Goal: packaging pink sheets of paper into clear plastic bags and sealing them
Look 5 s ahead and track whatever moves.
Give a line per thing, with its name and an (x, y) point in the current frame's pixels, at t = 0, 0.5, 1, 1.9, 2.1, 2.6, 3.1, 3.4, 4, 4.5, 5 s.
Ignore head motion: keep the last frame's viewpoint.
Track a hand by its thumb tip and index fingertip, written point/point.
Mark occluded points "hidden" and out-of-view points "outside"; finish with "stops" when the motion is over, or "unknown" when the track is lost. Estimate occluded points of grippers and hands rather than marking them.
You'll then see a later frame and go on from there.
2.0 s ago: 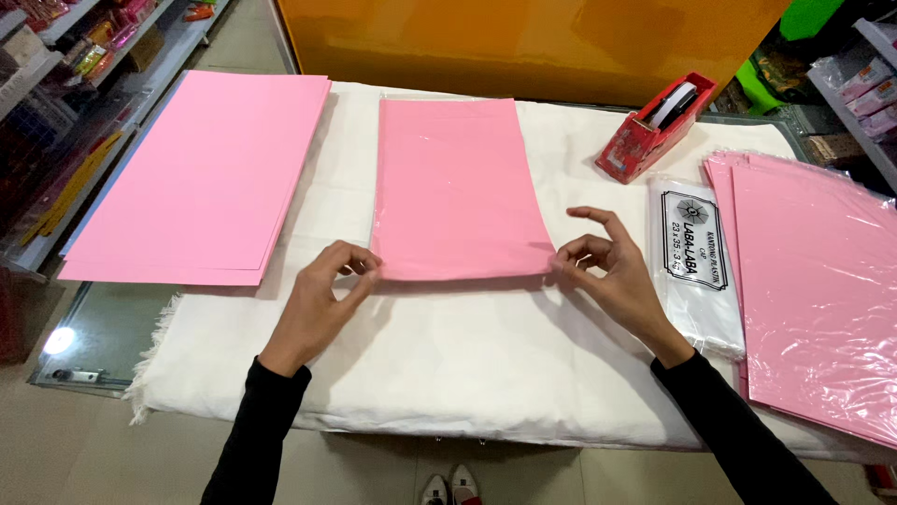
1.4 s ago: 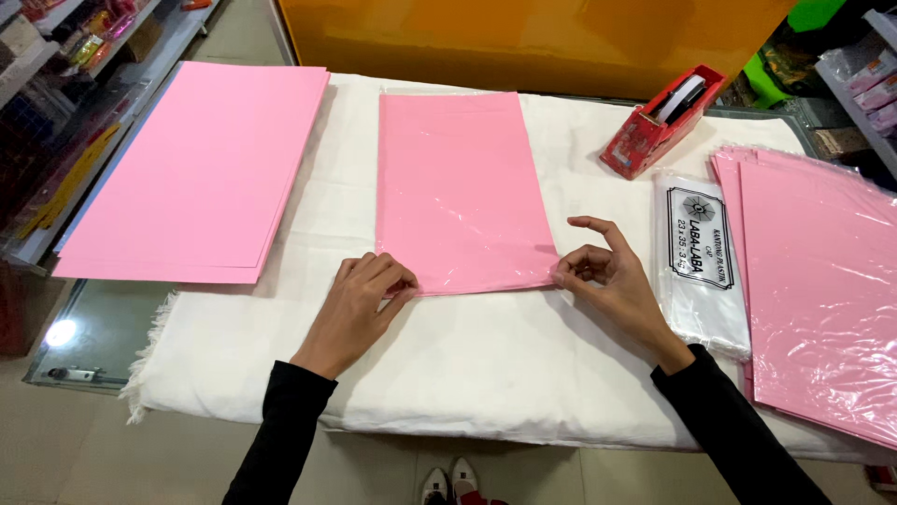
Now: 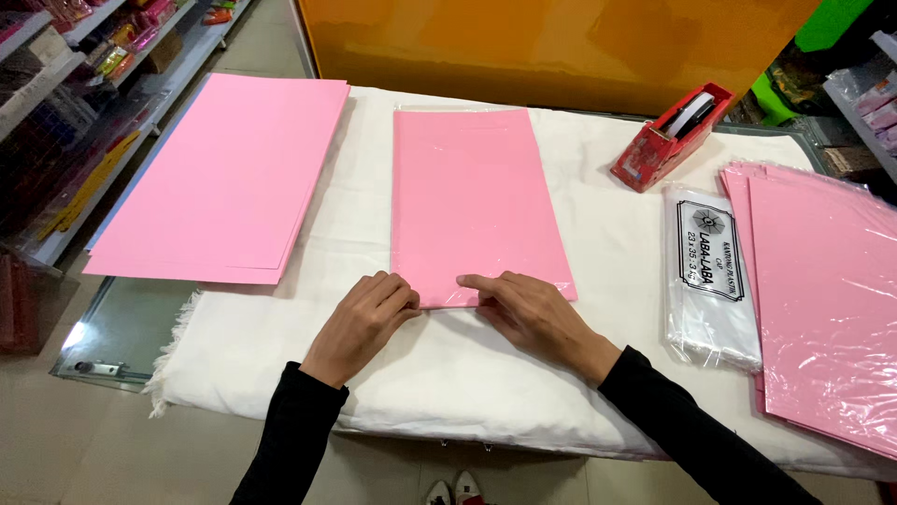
left hand: (416, 308)/(411, 307) (408, 309)/(407, 303) (443, 317)/(441, 311) (445, 316)/(452, 312) (448, 317)/(454, 314) (454, 308)/(449, 305) (454, 337)/(463, 306) (464, 331)/(463, 304) (448, 341)/(461, 307) (454, 348)/(472, 300) (456, 351)/(467, 305)
right hand: (482, 309)/(460, 279) (479, 305)/(482, 239) (479, 320)/(471, 251) (483, 313)/(473, 272) (479, 321)/(462, 285) (478, 313)/(475, 254) (480, 308)/(467, 249) (466, 308)/(467, 250) (484, 283)/(502, 307) (482, 291)/(516, 293) (482, 306)/(511, 276)

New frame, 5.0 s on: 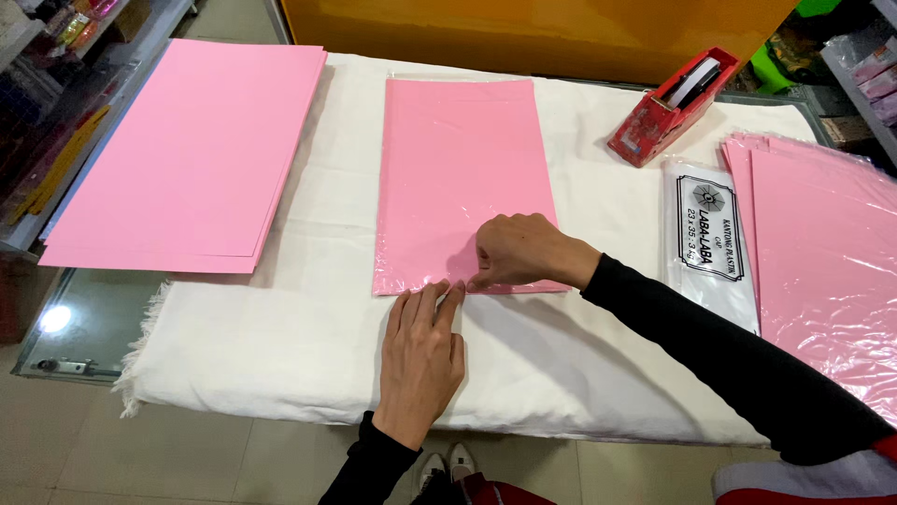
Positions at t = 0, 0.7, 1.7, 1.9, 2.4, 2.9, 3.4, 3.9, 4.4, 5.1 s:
left hand: (447, 335)/(458, 287) (447, 333)/(463, 285) (455, 327)/(471, 279) (455, 329)/(471, 280) (398, 347)/(402, 300) (389, 337)/(396, 291) (389, 339)/(397, 285) (390, 343)/(398, 287) (392, 341)/(400, 286) (389, 335)/(403, 288)
right hand: (474, 287)/(504, 256) (546, 218)/(539, 217) (651, 115)/(648, 121) (601, 135)/(608, 136) (445, 204)/(438, 216) (421, 273)/(433, 290) (419, 280)/(432, 299) (408, 289)/(440, 297) (424, 292)/(477, 273) (673, 97)/(681, 101)

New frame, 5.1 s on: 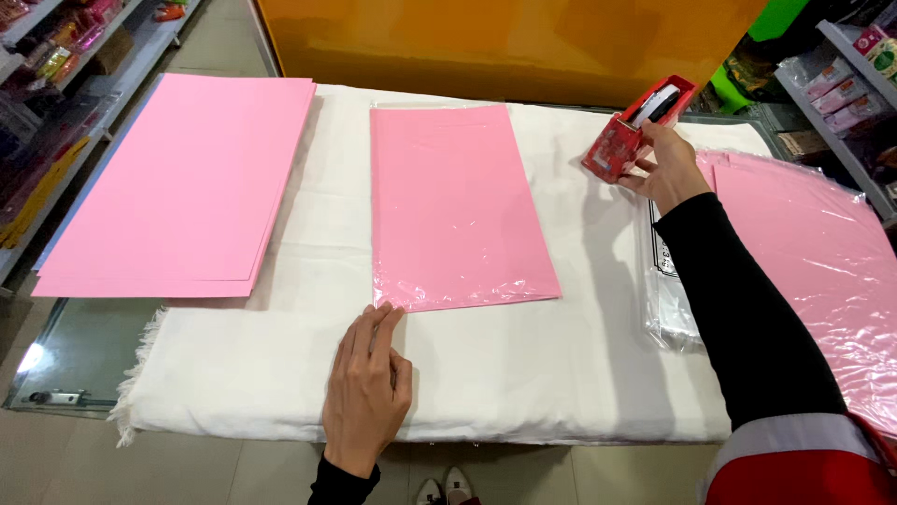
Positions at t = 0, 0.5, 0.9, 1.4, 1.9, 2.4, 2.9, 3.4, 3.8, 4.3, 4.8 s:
left hand: (386, 357)/(398, 310) (391, 358)/(400, 311) (386, 358)/(397, 311) (380, 373)/(378, 320) (365, 373)/(373, 324) (368, 374)/(366, 327) (385, 363)/(376, 308) (387, 361)/(379, 308) (366, 334)/(358, 299) stops
right hand: (641, 124)/(649, 128) (640, 114)/(649, 122) (605, 139)/(615, 144) (420, 246)/(416, 253) (381, 292)/(360, 296) (374, 307)/(360, 285) (373, 305)/(364, 285) (416, 308)/(411, 270) (613, 133)/(625, 133) (641, 149)/(642, 142) (621, 151)/(626, 151)

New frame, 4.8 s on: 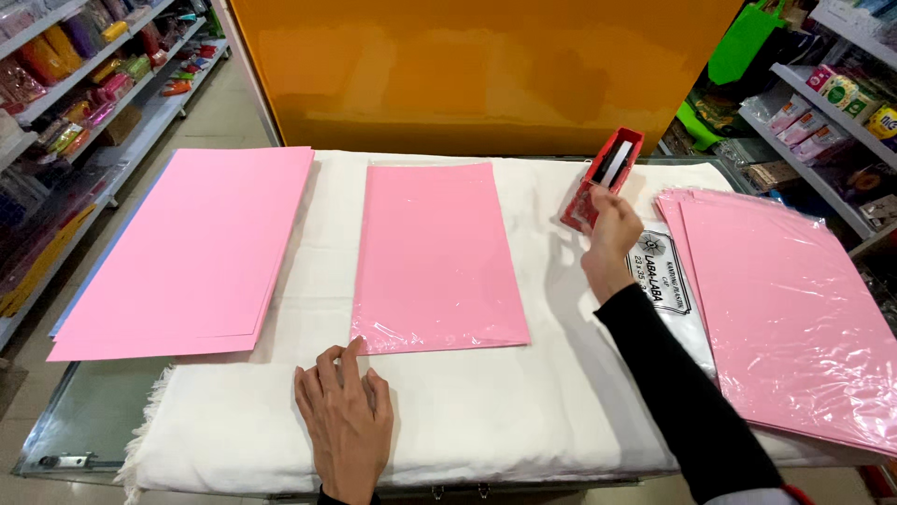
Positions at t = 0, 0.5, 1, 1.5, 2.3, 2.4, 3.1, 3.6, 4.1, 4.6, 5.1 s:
pink paper in clear plastic bag: (436, 254) (432, 247) (422, 253) (426, 257) (424, 260) (425, 261) (431, 259) (434, 270) (599, 200) outside (789, 316)
left hand: (365, 376)/(358, 341) (369, 373)/(370, 343) (481, 404)/(472, 356) (486, 399)/(486, 351) (484, 402)/(485, 359) (485, 403)/(486, 354) (487, 403)/(483, 348) (492, 410)/(501, 356) (507, 246)/(462, 203) (808, 256)/(776, 206) (716, 335)/(719, 284)
right hand: (593, 195)/(597, 195) (541, 206)/(557, 214) (455, 279)/(448, 281) (461, 281)/(446, 256) (480, 343)/(454, 310) (478, 342)/(456, 312) (496, 357)/(508, 313) (472, 297)/(505, 294) (519, 331)/(491, 263) outside (863, 352)/(885, 335)

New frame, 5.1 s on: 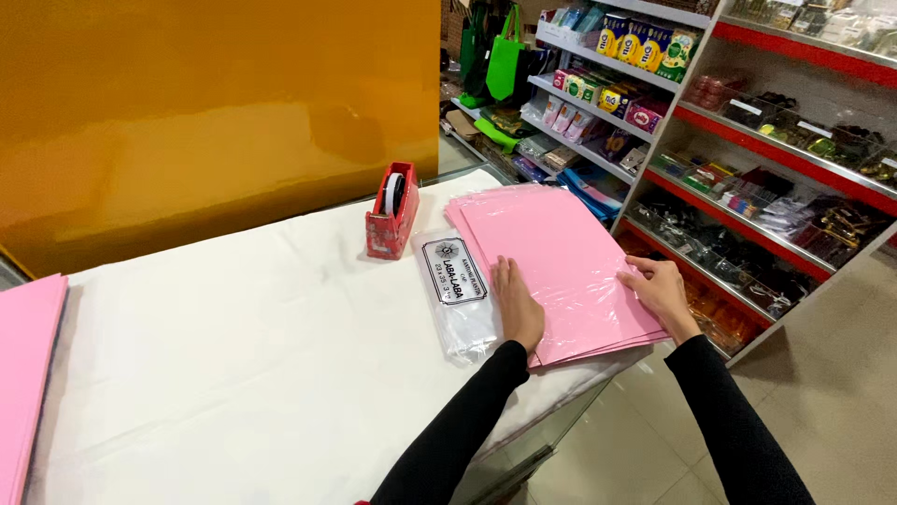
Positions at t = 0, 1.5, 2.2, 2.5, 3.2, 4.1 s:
pink paper in clear plastic bag: (558, 269) (535, 272) stops
pink paper sheet: (22, 379) outside (215, 382) (209, 383) (192, 397) (65, 414)
pink paper sheet: hidden hidden outside outside outside (284, 336)
left hand: (526, 303)/(512, 263) (132, 355)/(145, 359) (95, 379)/(2, 368) (52, 403)/(18, 409) (32, 404)/(9, 406) (357, 344)/(346, 349)
right hand: (619, 274)/(626, 256) (265, 343)/(251, 337) (321, 319)/(325, 277) (321, 319)/(320, 291) (319, 321)/(314, 301) (324, 306)/(336, 294)

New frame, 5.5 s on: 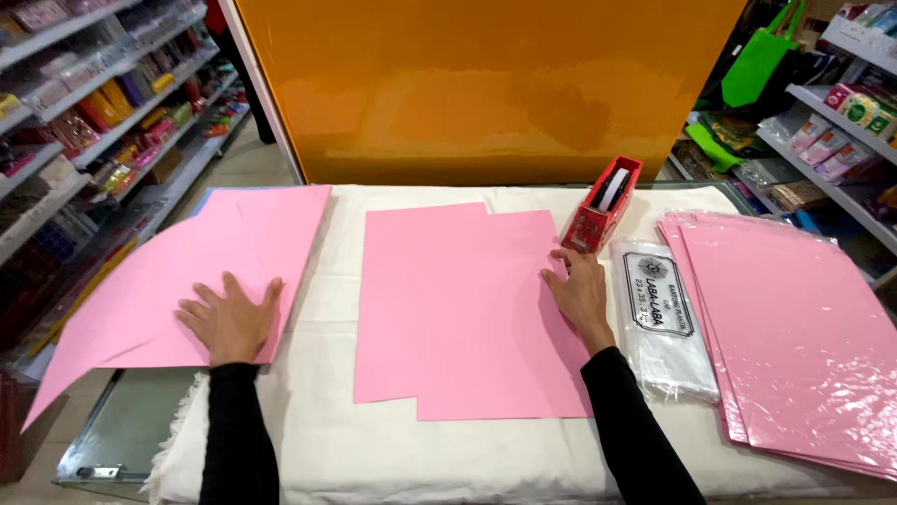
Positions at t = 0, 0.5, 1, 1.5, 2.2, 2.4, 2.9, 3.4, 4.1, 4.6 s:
pink paper sheet: (498, 316) (493, 307) (525, 397) (525, 397) (525, 397) (525, 397) (525, 397) (486, 392) hidden hidden
pink paper sheet: (147, 302) (224, 309) (413, 320) (497, 286) (497, 288) (504, 286) (567, 367) hidden hidden hidden
pink paper sheet: (266, 231) (266, 231) (266, 231) (266, 231) (253, 278) (350, 271) (503, 287) (476, 283) (466, 123) (443, 154)
left hand: (279, 282)/(223, 279) (315, 299)/(315, 297) (417, 196)/(420, 211) (321, 263)/(271, 244) (306, 236)/(290, 238) (380, 229)/(382, 233) (549, 241)/(531, 259) (375, 242)/(343, 253) (357, 164)/(341, 127) (386, 205)/(378, 189)
right hand: (543, 273)/(553, 253) (539, 270)/(546, 254) (432, 319)/(447, 249) (552, 282)/(566, 253) (555, 286)/(570, 253) (558, 283)/(572, 253) (556, 277)/(568, 244) (523, 267)/(551, 235) (524, 195)/(539, 159) (501, 245)/(522, 204)

